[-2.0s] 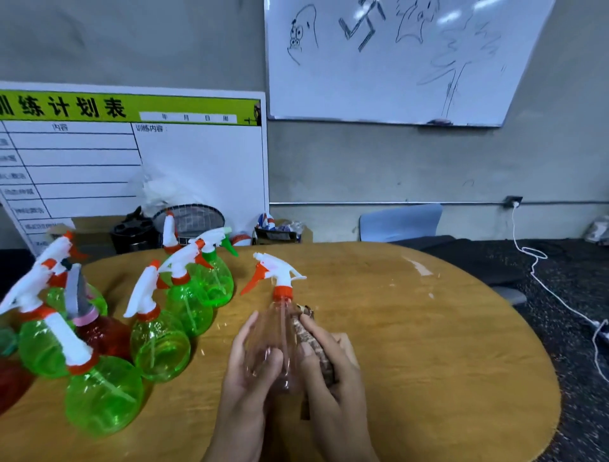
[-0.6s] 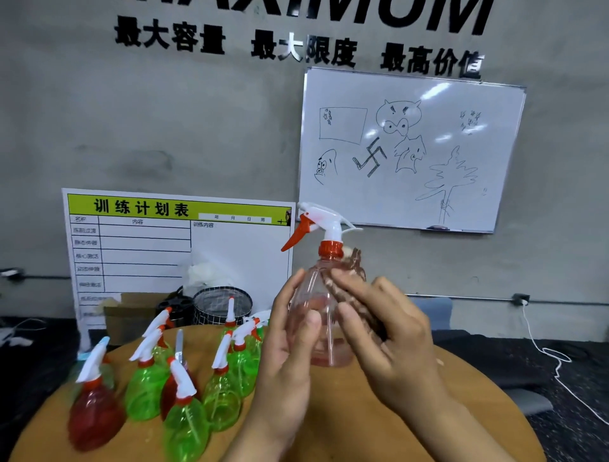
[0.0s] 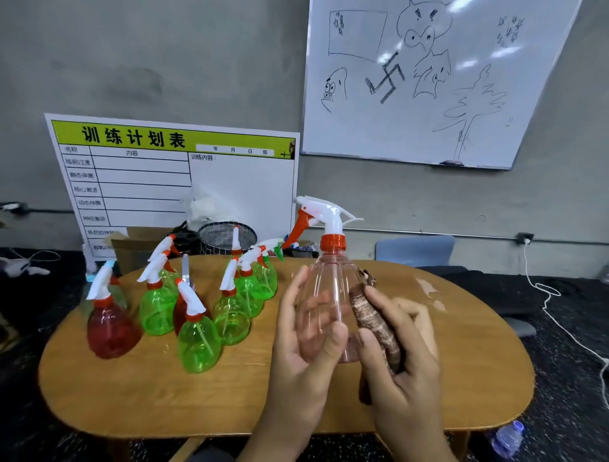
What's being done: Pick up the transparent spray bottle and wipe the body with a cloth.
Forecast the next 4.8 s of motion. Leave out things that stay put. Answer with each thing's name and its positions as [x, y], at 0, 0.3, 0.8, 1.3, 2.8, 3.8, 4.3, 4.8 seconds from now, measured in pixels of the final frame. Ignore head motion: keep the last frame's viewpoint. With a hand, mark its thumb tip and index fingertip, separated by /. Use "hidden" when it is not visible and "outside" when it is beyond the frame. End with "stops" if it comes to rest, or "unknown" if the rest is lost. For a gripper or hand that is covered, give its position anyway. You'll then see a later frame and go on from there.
transparent pinkish spray bottle: [330, 295] [341, 287] [363, 280] [354, 293] [338, 294] [296, 447] [283, 451] [283, 449]
brown patterned cloth: [376, 326] [387, 317] [391, 222] [376, 232] [375, 208] [311, 378] [309, 374] [298, 349]
left hand: [361, 326]/[315, 267] [364, 323]/[325, 262] [392, 321]/[350, 255] [381, 330]/[342, 263] [361, 339]/[325, 268] outside/[282, 421] outside/[268, 427] outside/[269, 426]
right hand: [364, 336]/[364, 294] [378, 314]/[381, 278] [381, 237]/[385, 221] [367, 247]/[365, 232] [365, 217]/[367, 205] [303, 399]/[302, 379] [300, 386]/[304, 371] [290, 348]/[284, 343]

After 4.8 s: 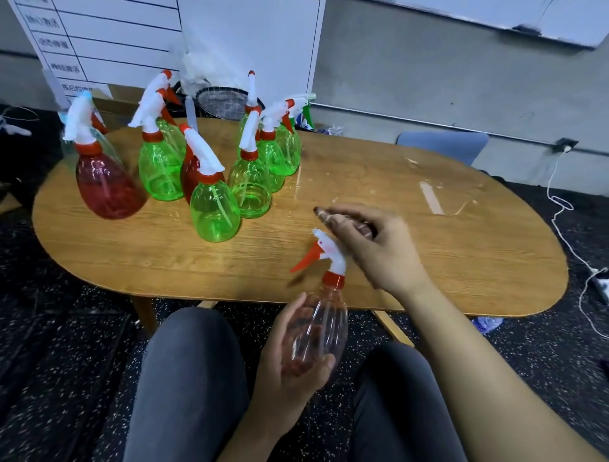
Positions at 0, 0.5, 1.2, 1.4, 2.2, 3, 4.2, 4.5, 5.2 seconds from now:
transparent pinkish spray bottle: [321, 319] [318, 318] [312, 314] [322, 317] [316, 323] [316, 315] [316, 319] [319, 318] [303, 318]
brown patterned cloth: [344, 223] [368, 248] [378, 280] [357, 332] [325, 237] [356, 331] [353, 337] [354, 327] [310, 260]
left hand: [330, 354]/[304, 297] [328, 353]/[300, 299] [322, 346]/[294, 297] [317, 343]/[299, 295] [340, 351]/[300, 296] [311, 339]/[298, 294] [335, 336]/[303, 295] [335, 338]/[298, 291] [327, 350]/[290, 296]
right hand: [334, 221]/[327, 214] [361, 248]/[353, 246] [383, 273]/[374, 267] [364, 318]/[352, 309] [317, 244]/[316, 228] [359, 326]/[355, 310] [354, 335]/[354, 315] [352, 333]/[351, 312] [311, 275]/[306, 259]

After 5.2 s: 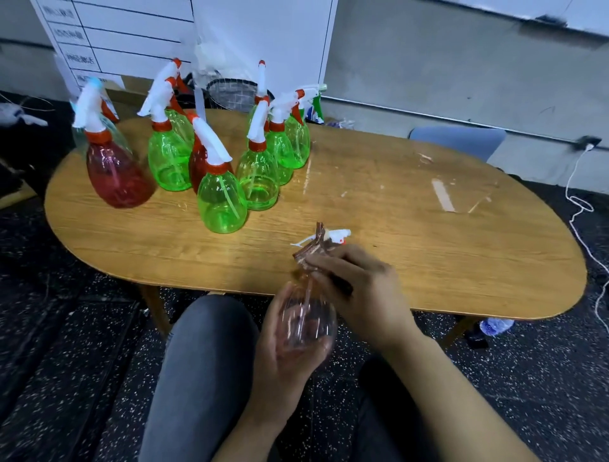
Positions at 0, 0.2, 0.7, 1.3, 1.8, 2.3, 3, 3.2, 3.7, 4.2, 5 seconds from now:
transparent pinkish spray bottle: [308, 312] [310, 308] [308, 314] [309, 308] [312, 311] [315, 307] [323, 311] [321, 311] [322, 311] [323, 301] [369, 238]
brown patterned cloth: [317, 253] [338, 234] [314, 254] [336, 248] [334, 251] [360, 263] [386, 242] [394, 237] [389, 241] [354, 270] [452, 237]
left hand: [332, 346]/[295, 290] [333, 346]/[297, 288] [338, 339]/[296, 287] [333, 346]/[296, 288] [335, 344]/[300, 287] [339, 344]/[302, 285] [341, 347]/[306, 289] [338, 347]/[303, 290] [341, 350]/[306, 289] [352, 350]/[293, 274] [397, 286]/[360, 189]
right hand: [318, 269]/[313, 252] [332, 249]/[328, 233] [316, 268]/[308, 255] [329, 262]/[327, 244] [332, 266]/[329, 249] [350, 270]/[351, 256] [377, 244]/[377, 230] [383, 240]/[384, 225] [379, 244]/[379, 230] [351, 285]/[348, 267] [438, 239]/[441, 215]

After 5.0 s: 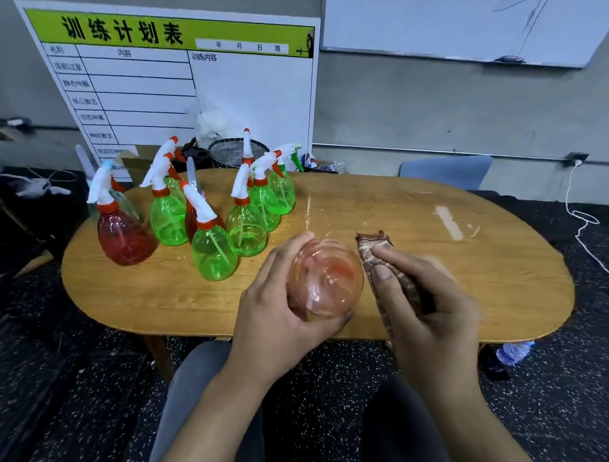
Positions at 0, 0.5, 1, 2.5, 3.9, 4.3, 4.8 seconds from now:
transparent pinkish spray bottle: [325, 277] [320, 254] [310, 269] [300, 275] [273, 262] stops
brown patterned cloth: [385, 271] [325, 263] [334, 239] [334, 262] [316, 266] [308, 279] [317, 280]
left hand: [354, 318]/[313, 236] [320, 286]/[308, 217] [333, 293]/[306, 223] [323, 309]/[289, 234] [276, 286]/[260, 234] [274, 282]/[243, 223] [251, 265]/[214, 202]
right hand: [375, 274]/[374, 254] [324, 293]/[315, 271] [330, 263]/[321, 240] [331, 286]/[322, 269] [310, 267]/[304, 256] [306, 261]/[307, 240] [286, 244]/[287, 212]

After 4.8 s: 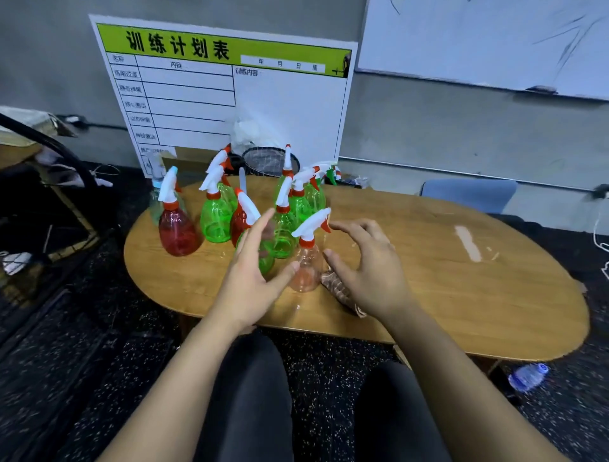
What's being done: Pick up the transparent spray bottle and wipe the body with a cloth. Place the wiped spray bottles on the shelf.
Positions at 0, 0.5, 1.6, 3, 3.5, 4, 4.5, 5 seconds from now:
transparent pinkish spray bottle: [305, 265] [305, 265] [299, 239] [269, 229] [122, 211] [4, 203] outside outside
bright green spray bottle: [261, 252] [261, 252] [251, 247] [213, 258] [59, 238] outside outside outside
left hand: [296, 265]/[271, 211] [302, 195]/[292, 154] [244, 154]/[234, 128] [205, 170]/[178, 166] [14, 142]/outside outside outside outside
right hand: [327, 250]/[330, 224] [324, 187]/[324, 170] [303, 157]/[300, 150] [253, 148]/[245, 168] [87, 122]/[91, 135] outside outside outside

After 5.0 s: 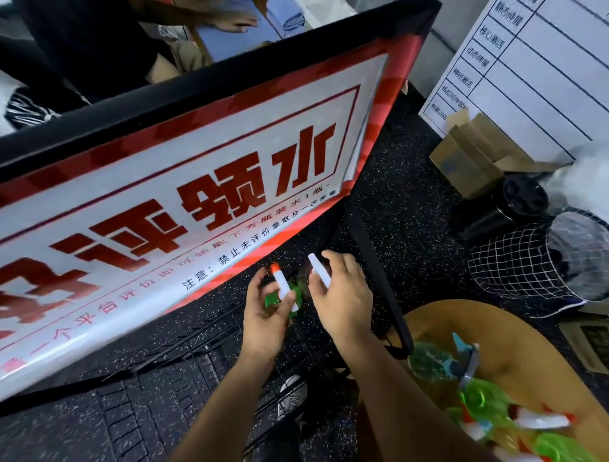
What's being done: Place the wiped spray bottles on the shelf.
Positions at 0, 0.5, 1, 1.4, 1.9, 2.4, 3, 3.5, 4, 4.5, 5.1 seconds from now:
dark red spray bottle with grey nozzle: outside outside outside outside outside outside outside outside [318, 383] [306, 345] [306, 347]
yellowish green spray bottle: outside outside outside outside outside outside outside outside [363, 375] [339, 323] [334, 323]
left hand: [291, 295]/[267, 270] [302, 330]/[267, 298] [476, 456]/[446, 390] outside outside outside outside outside [322, 380]/[321, 357] [309, 347]/[302, 326] [311, 349]/[300, 326]
right hand: [314, 276]/[326, 255] [342, 364]/[344, 324] outside outside outside outside outside outside [394, 387]/[392, 370] [353, 329]/[356, 321] [347, 323]/[350, 319]

